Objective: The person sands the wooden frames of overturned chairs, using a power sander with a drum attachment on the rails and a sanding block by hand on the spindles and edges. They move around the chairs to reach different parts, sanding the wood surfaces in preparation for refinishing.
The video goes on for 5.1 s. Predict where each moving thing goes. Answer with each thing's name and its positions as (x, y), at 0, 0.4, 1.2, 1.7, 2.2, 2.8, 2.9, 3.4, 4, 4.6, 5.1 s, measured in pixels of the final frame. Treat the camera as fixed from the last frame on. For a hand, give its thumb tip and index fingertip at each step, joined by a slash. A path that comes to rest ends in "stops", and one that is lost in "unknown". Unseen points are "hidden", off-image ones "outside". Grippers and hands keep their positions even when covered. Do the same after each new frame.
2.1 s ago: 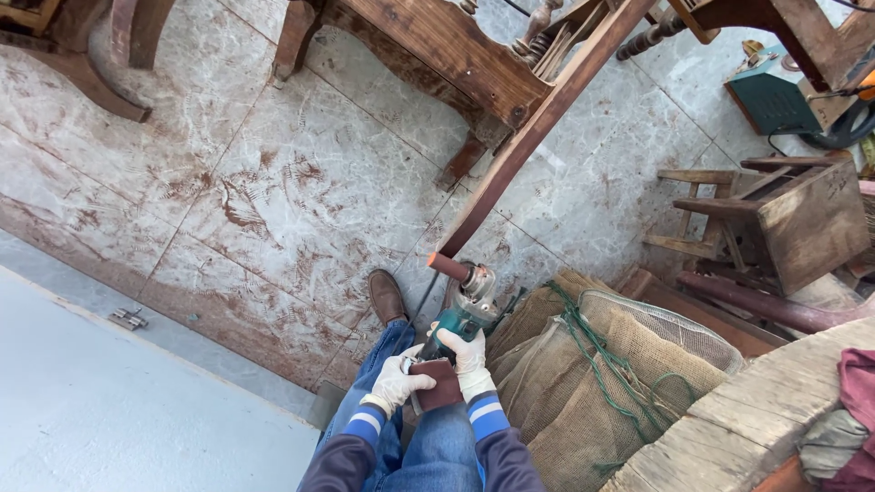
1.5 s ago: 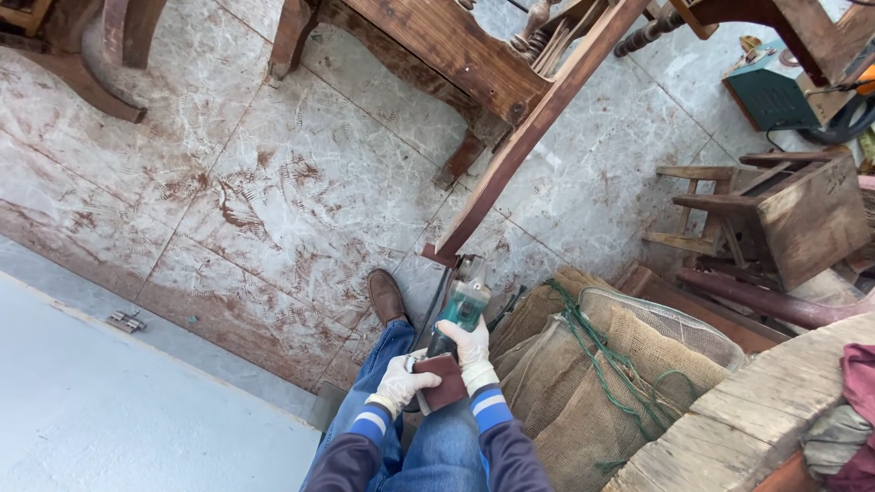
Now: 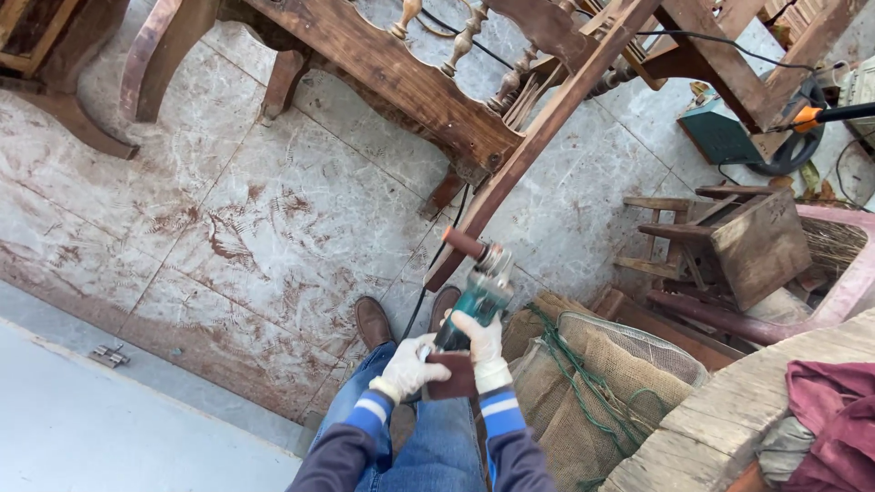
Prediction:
teal corded power sander with drum attachment: (477, 302) (454, 338) (460, 333) (530, 241) (596, 152) (548, 215) (571, 180) (625, 118) (690, 38) (568, 189) (554, 206)
reddish-brown folded sandpaper pad: (450, 376) (433, 411) (433, 405) (499, 308) (564, 234) (537, 289) (552, 255) (592, 198) (637, 126) (548, 262) (528, 275)
left hand: (448, 374)/(451, 348) (429, 410)/(433, 376) (430, 404)/(434, 370) (495, 307)/(499, 286) (560, 233)/(557, 214) (534, 285)/(534, 264) (550, 252)/(549, 229) (591, 193)/(583, 175) (632, 128)/(625, 112) (545, 260)/(542, 236) (524, 275)/(522, 248)
right hand: (457, 315)/(465, 300) (434, 353)/(442, 337) (437, 348)/(446, 332) (508, 248)/(515, 238) (572, 167)/(584, 155) (526, 230)/(535, 214) (547, 195)/(556, 182) (603, 130)/(612, 119) (657, 59)/(669, 47) (549, 199)/(561, 186) (534, 216)/(543, 202)

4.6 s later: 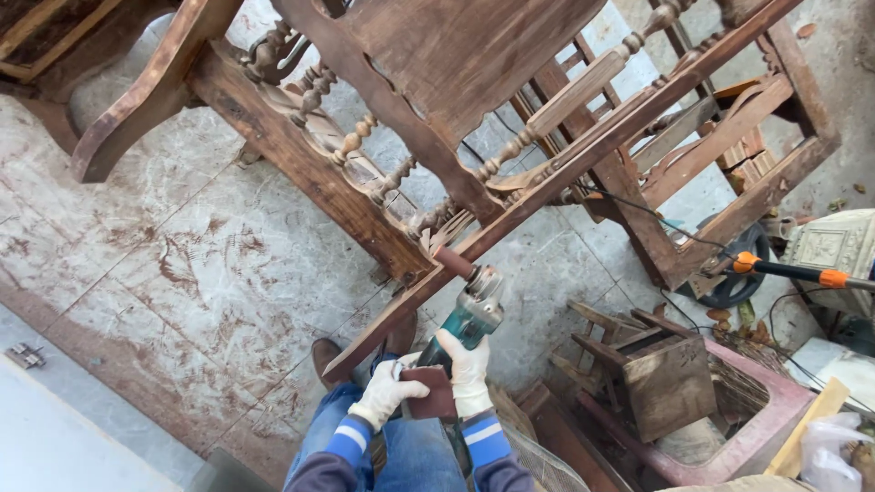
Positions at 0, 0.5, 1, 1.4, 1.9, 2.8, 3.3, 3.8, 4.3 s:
teal corded power sander with drum attachment: (463, 325) (448, 338) (406, 370) (432, 350) (390, 393) (364, 412) (355, 421) (382, 399) (357, 435)
reddish-brown folded sandpaper pad: (428, 392) (408, 399) (369, 439) (389, 406) (347, 460) (325, 481) outside (345, 456) outside
left hand: (424, 391)/(432, 363) (402, 401)/(412, 369) (365, 436)/(376, 406) (380, 414)/(389, 388) (343, 454)/(354, 426) (318, 482)/(329, 450) (315, 490)/(324, 459) (340, 455)/(343, 432) outside
right hand: (442, 332)/(460, 319) (426, 344)/(442, 329) (387, 378)/(401, 364) (409, 360)/(417, 350) (371, 397)/(384, 384) (340, 424)/(353, 410) (325, 439)/(337, 423) (367, 401)/(380, 385) (337, 448)/(352, 428)

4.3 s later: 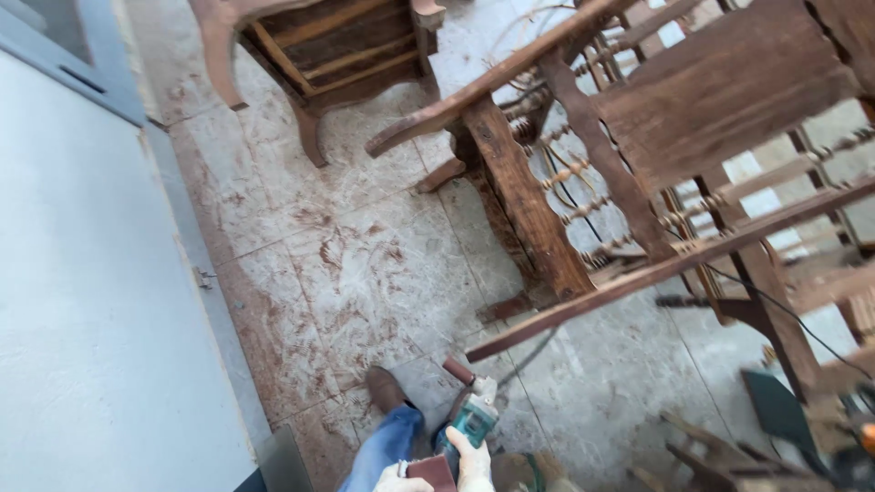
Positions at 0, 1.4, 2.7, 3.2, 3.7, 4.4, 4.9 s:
teal corded power sander with drum attachment: (470, 424) (430, 412) hidden hidden outside outside outside
reddish-brown folded sandpaper pad: (431, 474) (380, 476) (771, 484) outside outside outside outside
left hand: outside/(433, 478) (371, 475)/(388, 463) (722, 473)/(760, 477) outside outside outside outside
right hand: (452, 427)/(464, 418) (408, 415)/(415, 421) unknown

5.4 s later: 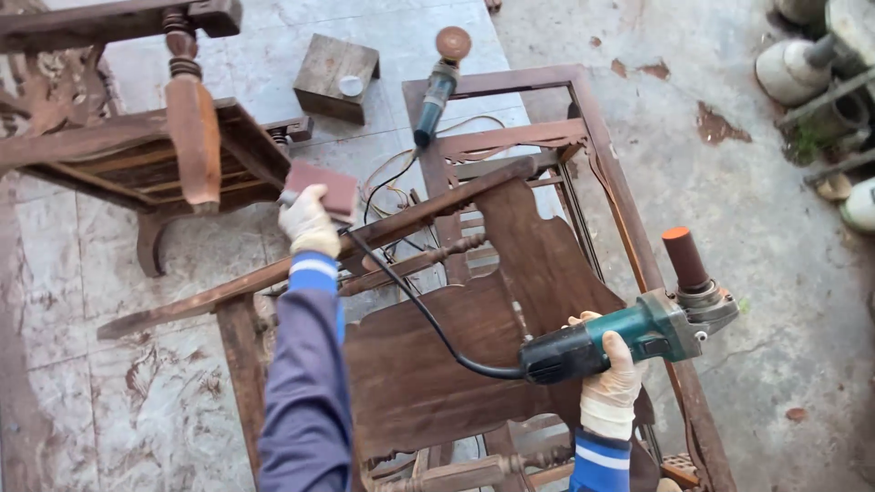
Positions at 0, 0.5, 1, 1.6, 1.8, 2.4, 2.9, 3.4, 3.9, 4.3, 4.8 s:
teal corded power sander with drum attachment: (622, 338) (250, 457) (131, 453) (168, 377) (154, 373) (154, 344) (154, 340) (193, 325) (258, 295) (213, 316) (214, 317)
reddish-brown folded sandpaper pad: (321, 191) (16, 341) (2, 404) (101, 420) (79, 410) (86, 356) (75, 347) (117, 331) (194, 302) (136, 323) (140, 320)
left hand: (321, 184)/(311, 181) outside/(4, 328) outside/(0, 395) (95, 409)/(127, 394) (70, 410)/(117, 385) (75, 357)/(127, 338) (71, 345)/(112, 345) (111, 329)/(151, 327) (184, 299)/(217, 294) (137, 318)/(177, 313) (134, 316)/(175, 311)
right hand: (611, 334)/(595, 312) (233, 467)/(244, 440) (114, 450)/(136, 434) (139, 379)/(165, 373) (124, 372)/(153, 369) (138, 338)/(143, 336) (140, 336)/(161, 339) (185, 320)/(207, 323) (247, 291)/(266, 296) (201, 308)/(227, 314) (203, 311)/(226, 316)

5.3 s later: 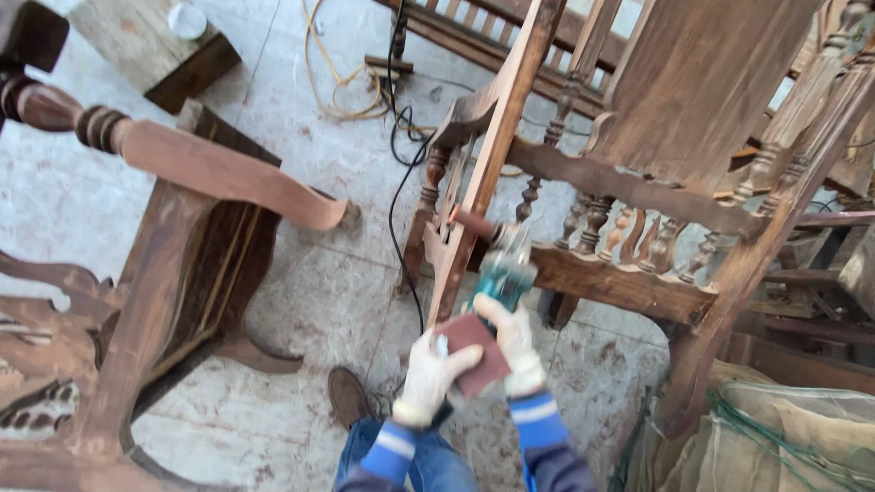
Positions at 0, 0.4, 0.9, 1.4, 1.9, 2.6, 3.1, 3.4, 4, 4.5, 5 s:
teal corded power sander with drum attachment: (499, 290) (479, 340) (481, 349) (463, 397) (458, 429) (461, 407) (462, 398) (459, 420) (453, 446) (450, 437) (453, 424)
reddish-brown folded sandpaper pad: (472, 354) (458, 410) (456, 415) (440, 469) outside (433, 479) (434, 468) outside outside outside outside
left hand: (476, 354)/(464, 327) (464, 409)/(454, 378) (460, 418)/(449, 393) (445, 468)/(436, 436) outside/(433, 470) (437, 476)/(432, 444) (435, 469)/(432, 435) (436, 489)/(431, 459) outside/(432, 489) outside/(422, 479) outside/(419, 464)
right hand: (479, 305)/(480, 297) (464, 352)/(470, 339) (462, 368)/(462, 362) (446, 413)/(448, 401) (440, 439)/(443, 428) (440, 417)/(454, 396) (442, 410)/(451, 396) (439, 433)/(453, 411) (433, 464)/(446, 444) (427, 456)/(441, 435) (427, 443)/(441, 424)

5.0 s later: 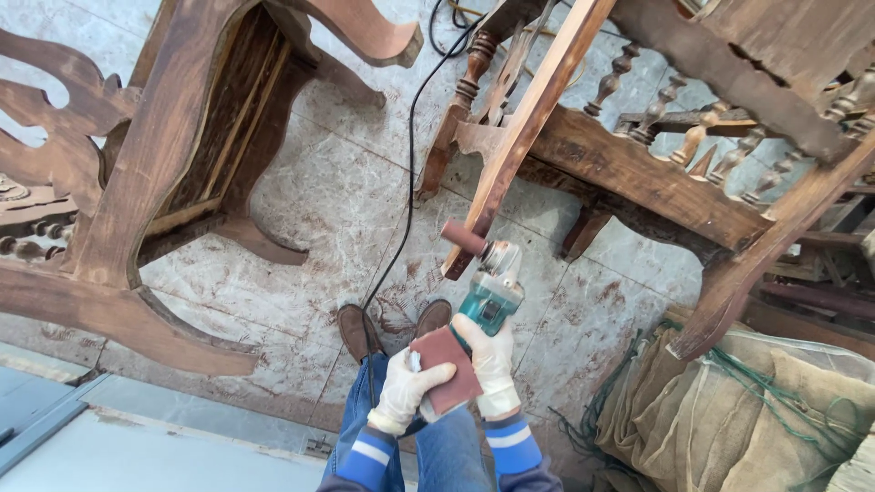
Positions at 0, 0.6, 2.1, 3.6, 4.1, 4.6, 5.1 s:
teal corded power sander with drum attachment: (487, 307) (486, 302) (518, 251) (486, 320) (495, 302) (483, 318) (477, 325)
reddish-brown folded sandpaper pad: (446, 370) (445, 361) (480, 307) (454, 382) (456, 361) (446, 376) (438, 384)
left hand: (450, 370)/(444, 344) (446, 365)/(443, 337) (486, 309)/(477, 289) (460, 381)/(452, 358) (461, 363)/(453, 342) (448, 380)/(440, 356) (441, 384)/(436, 360)
right hand: (460, 321)/(473, 308) (461, 315)/(475, 303) (496, 261)/(504, 252) (468, 331)/(484, 314) (474, 318)/(488, 302) (458, 335)/(467, 323) (451, 340)/(466, 325)

